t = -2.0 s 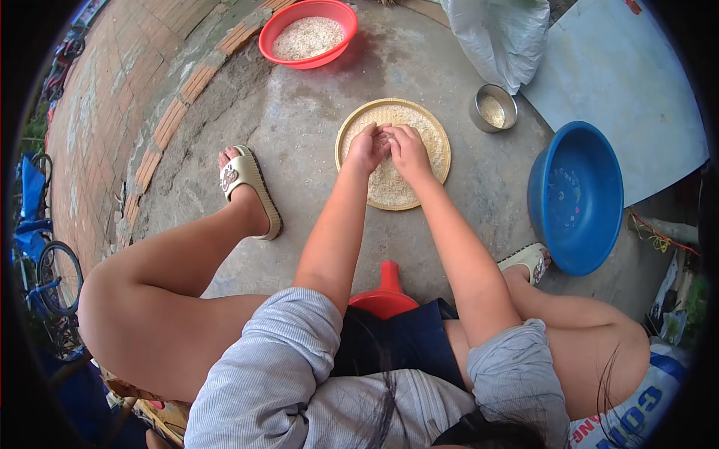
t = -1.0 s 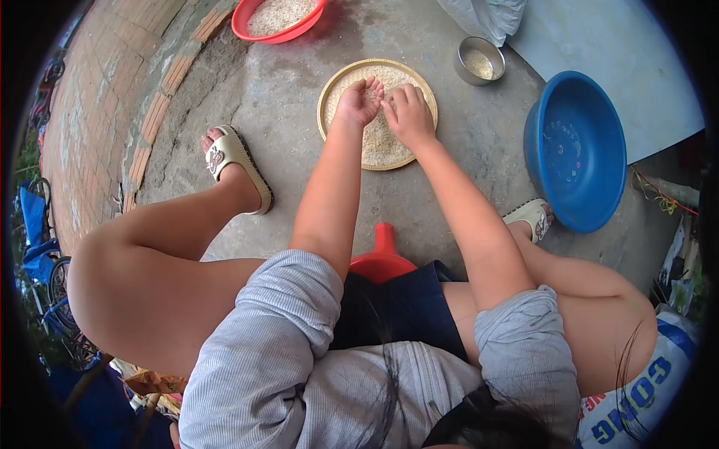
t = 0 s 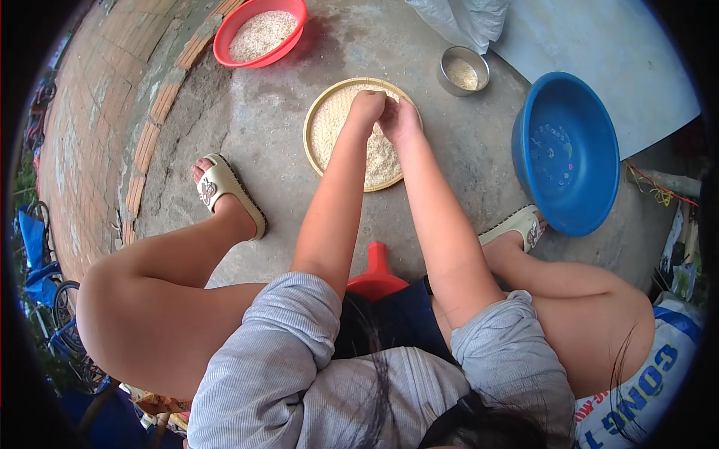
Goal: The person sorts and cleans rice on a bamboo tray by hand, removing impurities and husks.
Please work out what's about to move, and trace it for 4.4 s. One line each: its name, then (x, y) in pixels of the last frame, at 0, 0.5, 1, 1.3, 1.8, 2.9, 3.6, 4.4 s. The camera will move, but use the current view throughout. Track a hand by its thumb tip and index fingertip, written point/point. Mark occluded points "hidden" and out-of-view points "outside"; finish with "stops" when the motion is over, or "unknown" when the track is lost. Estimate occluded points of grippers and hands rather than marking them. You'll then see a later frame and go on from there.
left hand: (384, 94)/(393, 103) (386, 68)/(382, 71) (379, 102)/(365, 85) (379, 103)/(365, 85) (371, 125)/(369, 112) (390, 102)/(395, 95) (356, 135)/(354, 125) (368, 111)/(363, 111)
right hand: (401, 95)/(381, 95) (418, 102)/(413, 98) (488, 48)/(472, 52) (436, 73)/(448, 62) (382, 128)/(382, 114) (410, 92)/(395, 82) (404, 124)/(395, 134) (403, 112)/(397, 113)

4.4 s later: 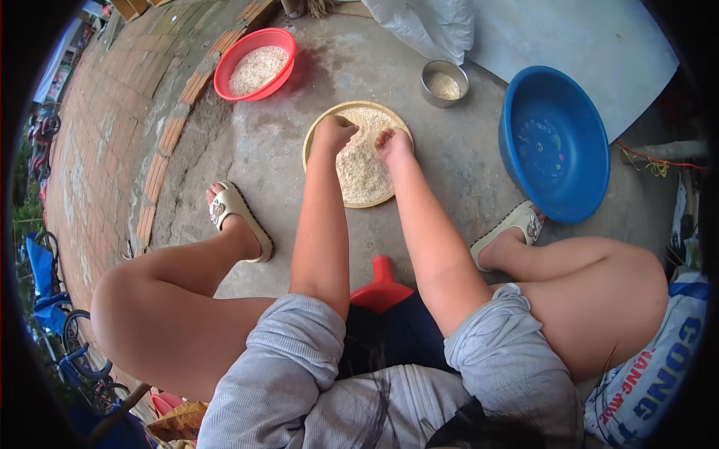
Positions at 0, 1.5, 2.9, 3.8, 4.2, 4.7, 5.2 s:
round bamboo tray of rice: (358, 154) (358, 154) (358, 155) (434, 32) outside (420, 38) (411, 34)
left hand: (358, 130)/(354, 131) (367, 126)/(359, 115) (316, 143)/(308, 141) outside outside outside outside/(313, 4)
right hand: (392, 128)/(386, 130) (454, 80)/(446, 77) (409, 148)/(416, 138) (512, 30)/(502, 28) outside (502, 21)/(487, 16) (490, 14)/(488, 23)

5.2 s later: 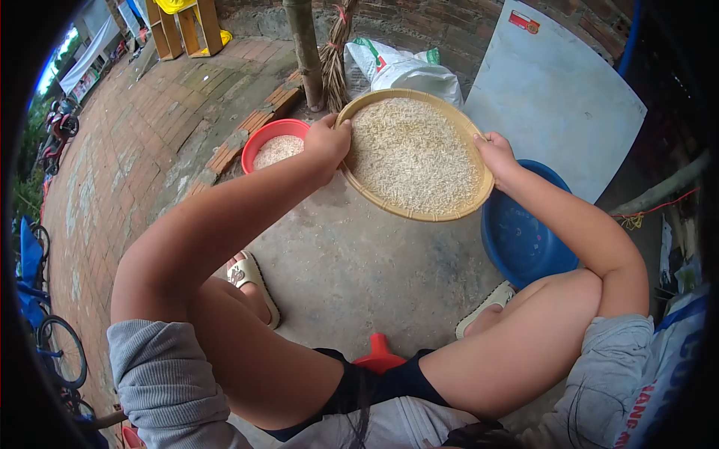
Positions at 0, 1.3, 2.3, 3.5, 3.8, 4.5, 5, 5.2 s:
round bamboo tray of rice: (415, 155) (403, 156) (386, 156) (371, 162) (396, 171) (383, 164) (384, 168) (406, 168)
left hand: (349, 123)/(346, 123) (335, 125)/(335, 137) (323, 123)/(322, 137) (310, 119)/(312, 133) (328, 138)/(327, 154) (314, 131)/(317, 141) (319, 136)/(318, 148) (341, 141)/(339, 153)
right hand: (474, 135)/(472, 141) (465, 134)/(474, 137) (441, 138)/(450, 132) (442, 133)/(446, 139) (455, 136)/(458, 139) (448, 131)/(451, 137) (446, 139)/(446, 145) (457, 138)/(458, 142)

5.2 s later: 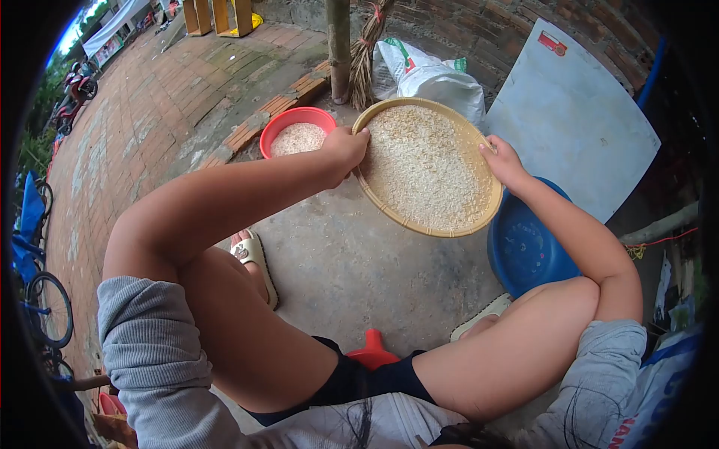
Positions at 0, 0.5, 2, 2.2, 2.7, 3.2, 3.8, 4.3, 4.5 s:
round bamboo tray of rice: (427, 166) (430, 166) (407, 173) (403, 165) (372, 211) (370, 238) stops
left hand: (368, 131)/(364, 143) (370, 126)/(367, 139) (345, 133)/(341, 146) (338, 134)/(331, 150) (327, 201)/(322, 206) (331, 227)/(325, 226) (371, 207)/(366, 205) (367, 210)/(364, 206) (370, 199)/(365, 200)
right hand: (478, 145)/(478, 149) (483, 147)/(483, 151) (469, 151)/(470, 152) (463, 141)/(465, 145) (414, 188)/(421, 186) (411, 230)/(414, 225) (412, 230)/(416, 222) (419, 211)/(419, 212) (402, 204)/(392, 210)

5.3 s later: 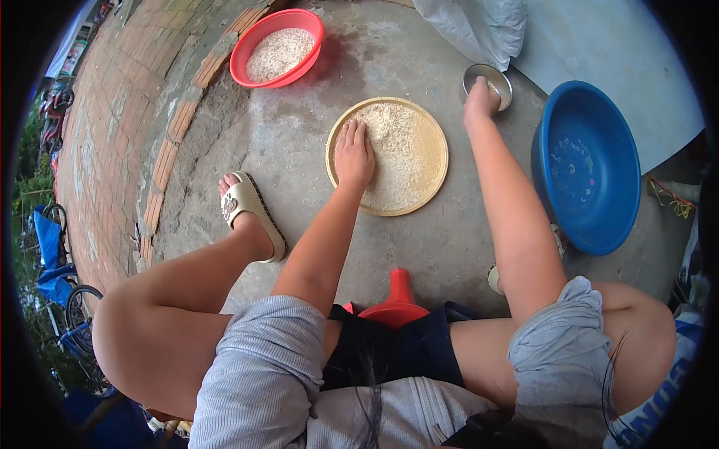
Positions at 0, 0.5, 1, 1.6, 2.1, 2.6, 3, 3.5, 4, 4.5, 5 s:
left hand: (367, 138)/(362, 124) (392, 131)/(389, 114) (394, 128)/(392, 122) (422, 120)/(422, 111) (366, 134)/(365, 129) (397, 152)/(398, 150) (392, 122)/(390, 116) (584, 208)/(541, 212) unknown
right hand: (482, 79)/(470, 85) (447, 113)/(447, 88) (409, 113)/(394, 122) (431, 117)/(427, 117) (499, 75)/(500, 82) (429, 107)/(432, 101) (399, 109)/(382, 118) (455, 72)/(457, 83) (457, 102)/(460, 89) (434, 121)/(434, 111) (405, 169)/(408, 164)

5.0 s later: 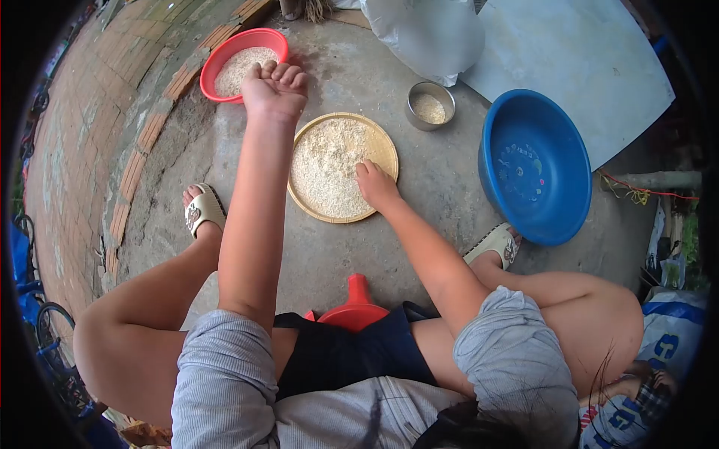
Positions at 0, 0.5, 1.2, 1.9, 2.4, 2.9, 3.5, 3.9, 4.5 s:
left hand: (258, 63)/(268, 69) (355, 170)/(360, 160) (379, 133)/(376, 131) (371, 156)/(373, 149) (358, 142)/(355, 143) (360, 123)/(357, 119) (362, 130)/(361, 124) (379, 146)/(379, 146) (355, 115)/(354, 109)
right hand: (358, 178)/(361, 173) (378, 151)/(380, 149) (378, 124)/(374, 129) (419, 107)/(427, 98) (362, 134)/(361, 144) (377, 117)/(368, 120) (398, 110)/(403, 101) (389, 132)/(388, 128) (415, 114)/(405, 119)

